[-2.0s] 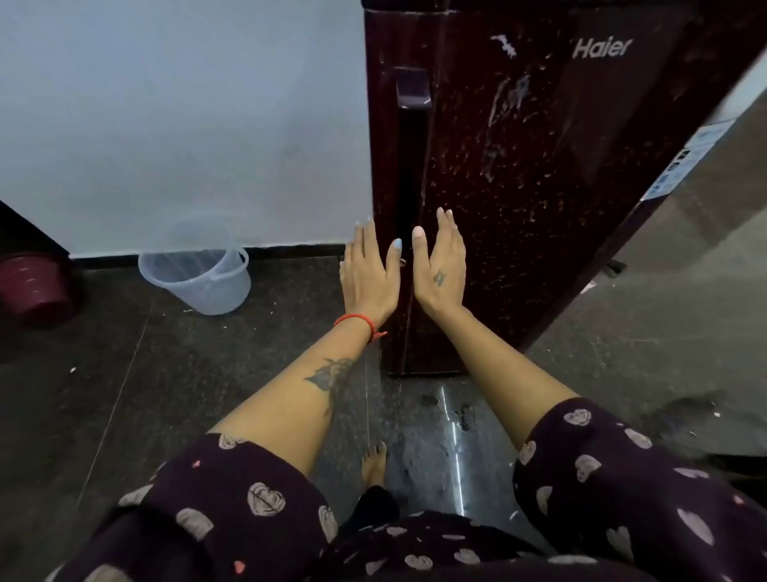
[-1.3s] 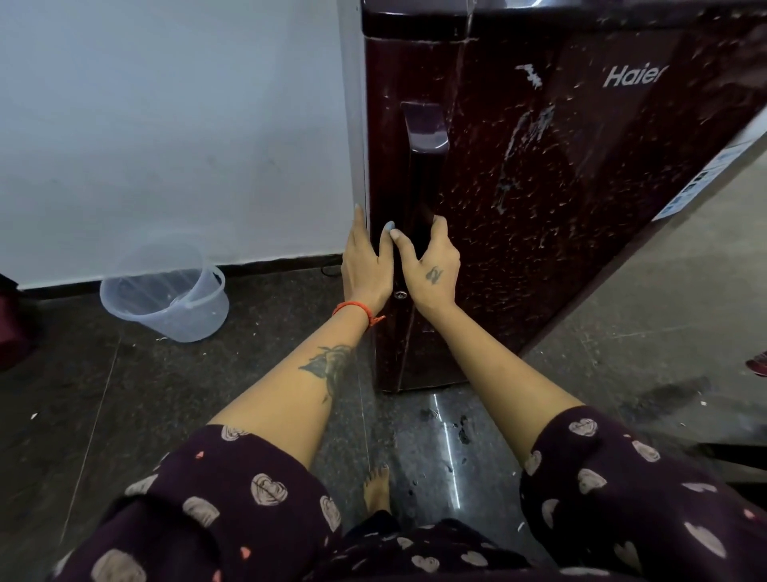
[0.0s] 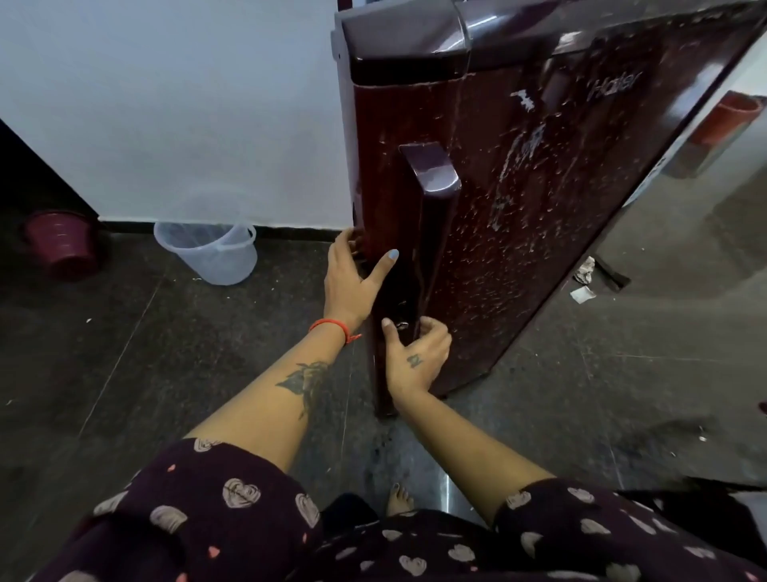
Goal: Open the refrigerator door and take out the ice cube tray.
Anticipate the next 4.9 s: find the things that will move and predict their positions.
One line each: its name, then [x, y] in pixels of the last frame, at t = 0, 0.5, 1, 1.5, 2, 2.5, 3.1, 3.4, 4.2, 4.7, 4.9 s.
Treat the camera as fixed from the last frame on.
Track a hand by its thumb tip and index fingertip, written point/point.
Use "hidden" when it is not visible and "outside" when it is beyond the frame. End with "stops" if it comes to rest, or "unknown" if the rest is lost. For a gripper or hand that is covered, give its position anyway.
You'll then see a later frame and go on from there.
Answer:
maroon refrigerator door: [497, 216] [514, 254] [531, 289] [602, 295] [631, 303] [637, 302] [663, 292] stops
left hand: [397, 252]/[363, 232] [430, 325]/[408, 318] [553, 412]/[530, 393] outside/[710, 474] outside outside [654, 472]/[610, 419] [554, 394]/[519, 354] [467, 221]/[445, 203] [467, 143]/[441, 131] [462, 105]/[437, 89]
right hand: [385, 320]/[417, 322] [423, 367]/[465, 343] [564, 454]/[596, 426] [724, 527]/outside outside outside [674, 505]/[675, 450] [567, 409]/[580, 374] [480, 231]/[496, 222] [477, 148]/[496, 144] [473, 112]/[495, 110]

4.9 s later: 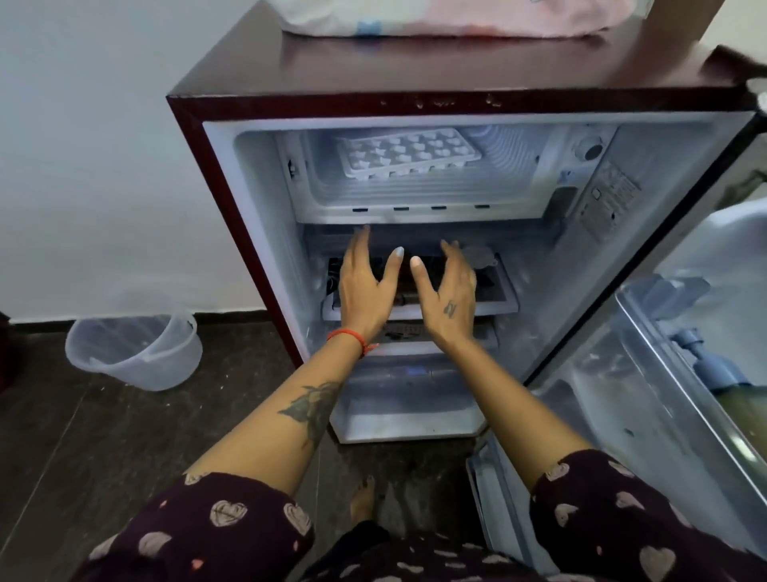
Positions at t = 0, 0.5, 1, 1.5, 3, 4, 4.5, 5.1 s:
white ice cube tray: [407, 152] [407, 152] [400, 163] [403, 163] [415, 277] [404, 478] outside outside
left hand: [399, 248]/[366, 223] [364, 173]/[332, 154] [351, 169]/[356, 173] [349, 186]/[342, 183] [335, 306]/[318, 289] [300, 496]/[292, 457] outside outside
right hand: [413, 259]/[443, 241] [428, 167]/[459, 153] [463, 153]/[466, 153] [469, 164]/[471, 168] [504, 306]/[513, 287] outside/[511, 546] outside outside

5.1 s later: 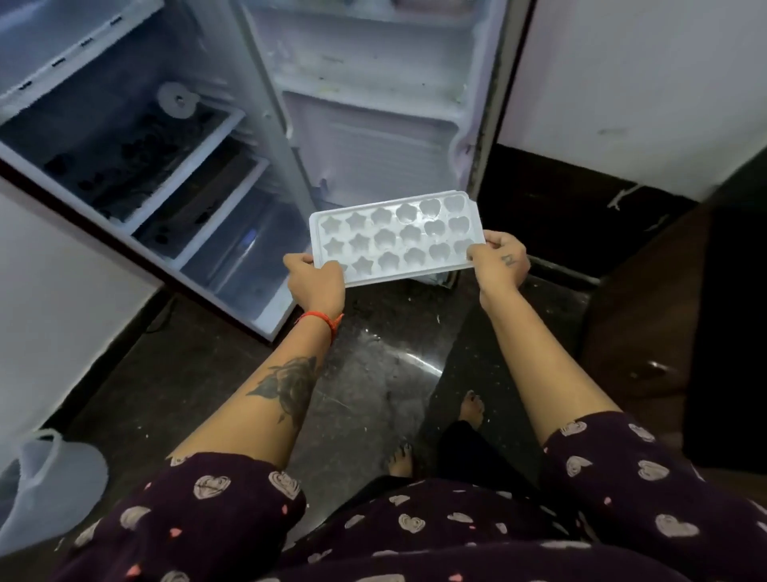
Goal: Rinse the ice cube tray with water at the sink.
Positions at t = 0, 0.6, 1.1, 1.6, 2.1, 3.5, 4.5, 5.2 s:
white ice cube tray: [395, 238] [602, 294] outside outside outside outside outside outside
left hand: [325, 269]/[313, 262] [517, 275]/[521, 249] [724, 212]/[714, 207] outside outside outside outside outside
right hand: [471, 251]/[476, 234] [684, 340]/[710, 331] outside outside outside outside outside outside

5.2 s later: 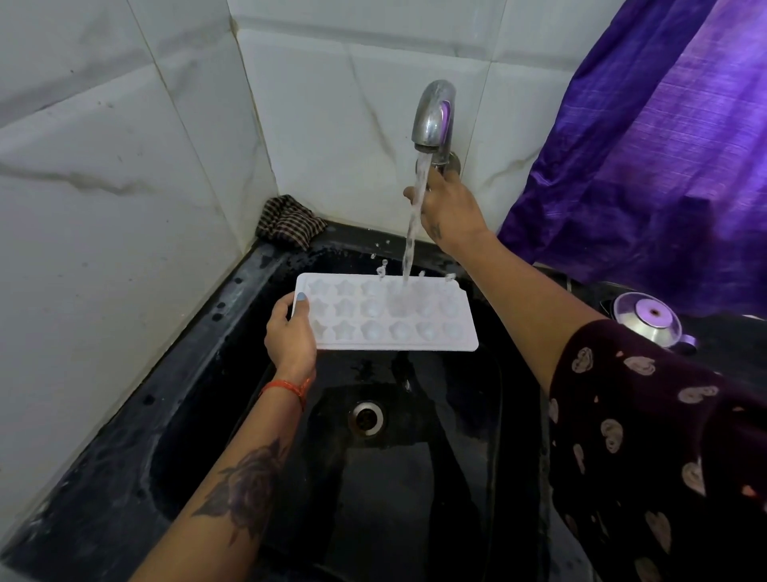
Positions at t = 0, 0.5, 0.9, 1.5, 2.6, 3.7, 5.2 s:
white ice cube tray: [385, 312] [399, 327] [420, 336] [408, 335] [388, 344] [387, 369] [391, 369]
left hand: [297, 294]/[300, 293] [317, 308]/[324, 305] [343, 318]/[349, 312] [332, 324]/[332, 316] [311, 332]/[316, 324] [304, 355]/[304, 346] [305, 353]/[310, 343]
right hand: [437, 213]/[415, 188] [437, 209]/[417, 189] [437, 210]/[422, 191] [436, 210]/[423, 192] [418, 207]/[425, 183] [438, 356]/[446, 341] [434, 357]/[427, 348]

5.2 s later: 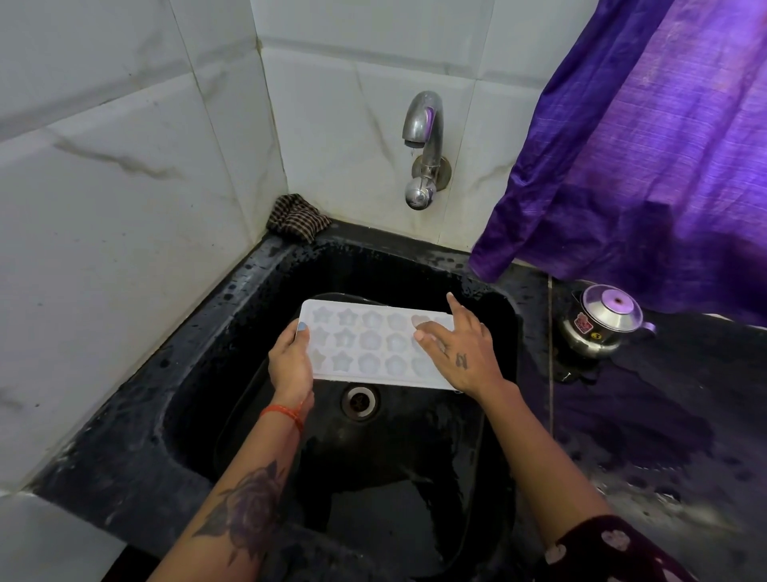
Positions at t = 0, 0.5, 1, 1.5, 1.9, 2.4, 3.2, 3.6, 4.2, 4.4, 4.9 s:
white ice cube tray: [382, 344] [388, 344] [388, 344] [388, 345] [394, 345] [394, 342] [402, 342] [404, 345] [406, 344] [411, 345] [412, 345]
left hand: [306, 326]/[310, 318] [310, 324]/[315, 318] [312, 324]/[317, 317] [312, 322]/[318, 317] [322, 317]/[326, 318] [325, 313]/[333, 324] [327, 312]/[337, 323] [330, 314]/[339, 322] [330, 311]/[343, 321] stops
right hand: [420, 332]/[415, 327] [393, 338]/[395, 325] [396, 336]/[396, 323] [399, 335]/[397, 324] [379, 332]/[378, 319] [379, 332]/[378, 318] [367, 326]/[367, 311] [362, 325]/[365, 317] [353, 325]/[355, 306] [344, 323]/[344, 306] [344, 318]/[345, 306]

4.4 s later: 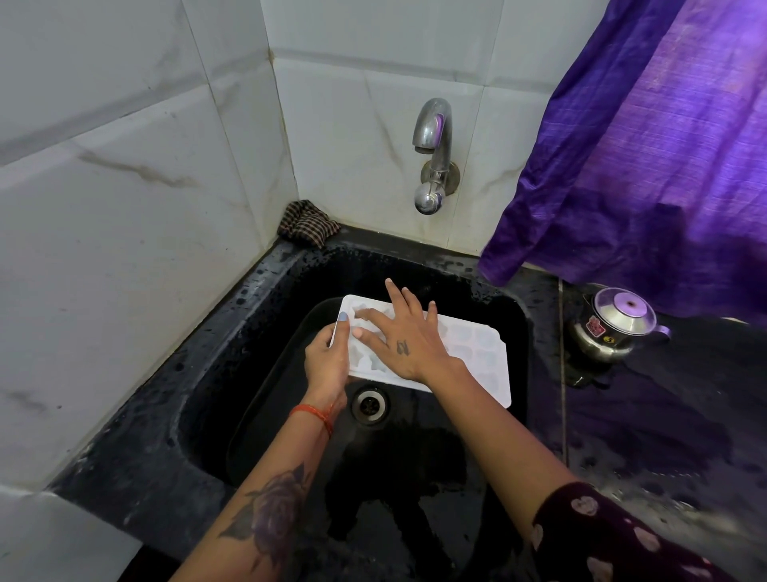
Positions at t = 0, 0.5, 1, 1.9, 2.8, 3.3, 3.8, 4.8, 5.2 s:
white ice cube tray: [422, 349] [423, 348] [416, 346] [394, 331] [390, 333] [391, 337] [394, 335] stops
left hand: [345, 314]/[359, 325] [345, 317]/[359, 327] [338, 314]/[352, 322] [313, 309]/[325, 319] [310, 312]/[323, 324] [313, 314]/[326, 326] [313, 312]/[326, 323] stops
right hand: [356, 327]/[355, 310] [355, 322]/[355, 311] [356, 329]/[357, 305] [457, 344]/[456, 329] [452, 345]/[448, 330] [454, 347]/[446, 333] [433, 344]/[427, 330] [435, 346]/[427, 334] [417, 338]/[409, 327]

